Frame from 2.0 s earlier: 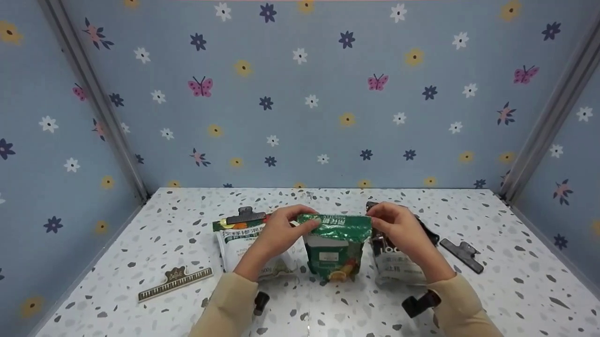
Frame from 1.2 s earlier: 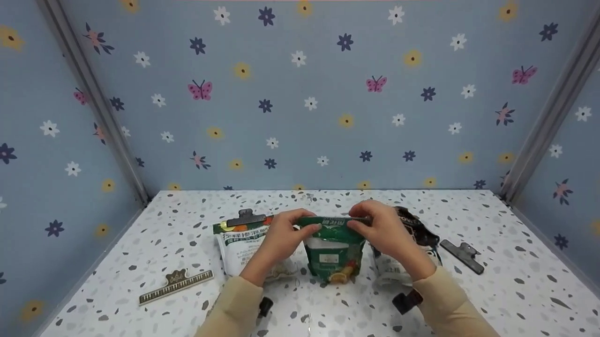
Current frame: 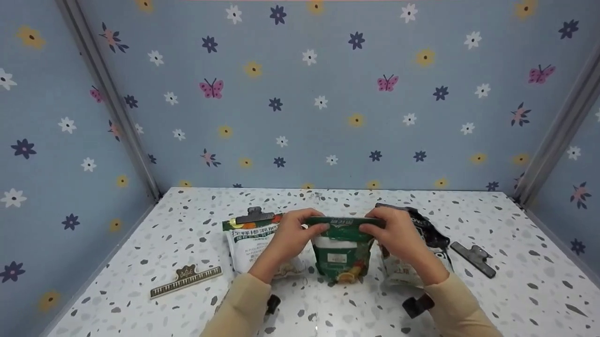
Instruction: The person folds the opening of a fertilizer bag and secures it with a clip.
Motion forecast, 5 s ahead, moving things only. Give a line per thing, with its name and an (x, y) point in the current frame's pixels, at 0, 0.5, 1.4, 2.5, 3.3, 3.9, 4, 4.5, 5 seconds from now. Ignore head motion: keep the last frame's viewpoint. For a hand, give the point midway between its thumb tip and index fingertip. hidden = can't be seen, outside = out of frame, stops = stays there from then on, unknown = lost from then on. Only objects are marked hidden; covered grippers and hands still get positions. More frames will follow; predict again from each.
long piano-key metal clip: (187, 281) (187, 281) (187, 281) (187, 281) (186, 282) (196, 258) (202, 252) (256, 221) (300, 216)
left hand: (322, 220) (320, 220) (274, 200) (187, 253) (184, 268) (200, 241) (203, 236) (244, 211) (292, 202)

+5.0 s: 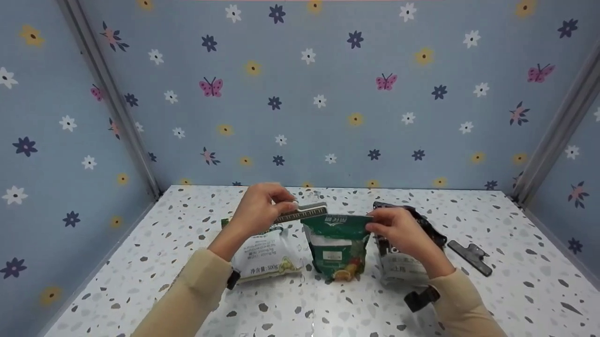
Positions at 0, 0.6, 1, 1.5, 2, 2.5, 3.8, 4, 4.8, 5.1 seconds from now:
green fertilizer pouch: (337, 247) (339, 247) (339, 248) (336, 248) (336, 247) (332, 243) (334, 245) (333, 244) (320, 244) (320, 244)
long piano-key metal clip: (296, 214) (329, 218) (336, 219) (337, 219) (337, 218) (332, 210) (327, 221) (326, 220) (315, 223) (315, 223)
left hand: (290, 200) (325, 204) (336, 206) (338, 208) (311, 224) (308, 223) (304, 222) (303, 222) (344, 221) (360, 221)
right hand: (357, 221) (357, 215) (357, 217) (354, 222) (350, 227) (351, 226) (347, 230) (349, 230) (375, 217) (397, 219)

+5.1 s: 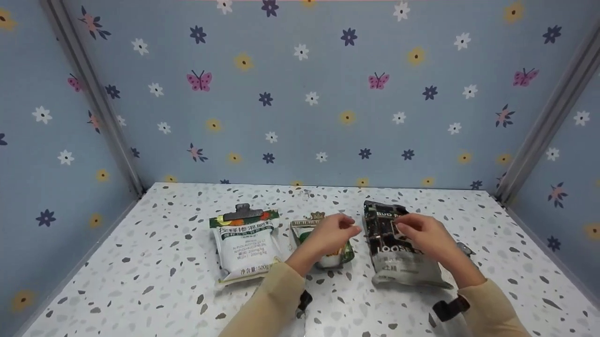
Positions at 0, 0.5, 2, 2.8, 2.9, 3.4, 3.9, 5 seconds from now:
black and gray fertilizer bag: (400, 245) (402, 243) (405, 241) (410, 243) (409, 243) (410, 236) (408, 230) (406, 235)
left hand: (352, 220) (372, 214) (365, 206) (371, 206) (370, 207) (373, 204) (372, 202) (396, 199)
right hand: (389, 218) (416, 218) (422, 220) (433, 218) (432, 218) (438, 213) (439, 212) (425, 206)

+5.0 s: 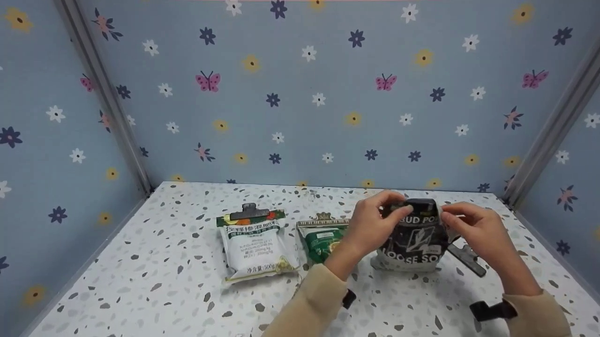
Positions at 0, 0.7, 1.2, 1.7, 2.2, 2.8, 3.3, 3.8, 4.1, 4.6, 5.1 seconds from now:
black and gray fertilizer bag: (413, 236) (424, 244) stops
dark gray bulldog clip: (467, 259) (467, 259) (467, 259) (467, 259) (467, 259) (467, 259) (467, 259) (467, 260) (466, 257) (467, 242) (461, 221)
left hand: (403, 200) (425, 214) (419, 216) stops
right hand: (432, 207) (430, 216) (425, 219) (434, 224) (446, 233) (464, 234) (464, 243) (464, 249) (461, 247) (460, 229) (465, 212)

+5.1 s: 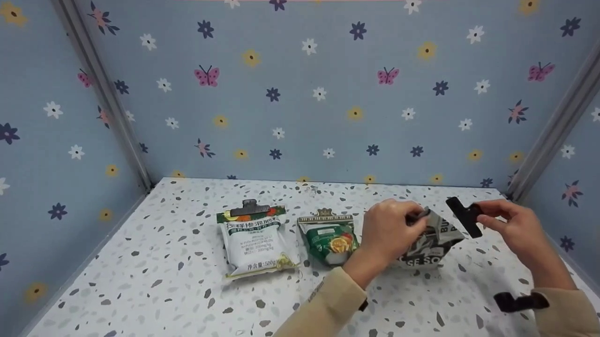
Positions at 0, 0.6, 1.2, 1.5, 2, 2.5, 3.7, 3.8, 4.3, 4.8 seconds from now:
black and gray fertilizer bag: (426, 241) (425, 241) (424, 242) (423, 241) (420, 239) (414, 233) (404, 219) (404, 219) (404, 220) (405, 230)
dark gray bulldog clip: (464, 217) (457, 221) (453, 222) (450, 222) (445, 222) (441, 214) (421, 192) (420, 193) (419, 193) (415, 202)
left hand: (418, 211) (417, 211) (418, 212) (419, 210) (414, 204) (395, 199) (369, 196) (369, 198) (373, 205) (373, 212)
right hand: (468, 208) (462, 211) (458, 213) (454, 213) (445, 210) (445, 210) (430, 211) (430, 211) (430, 213) (429, 220)

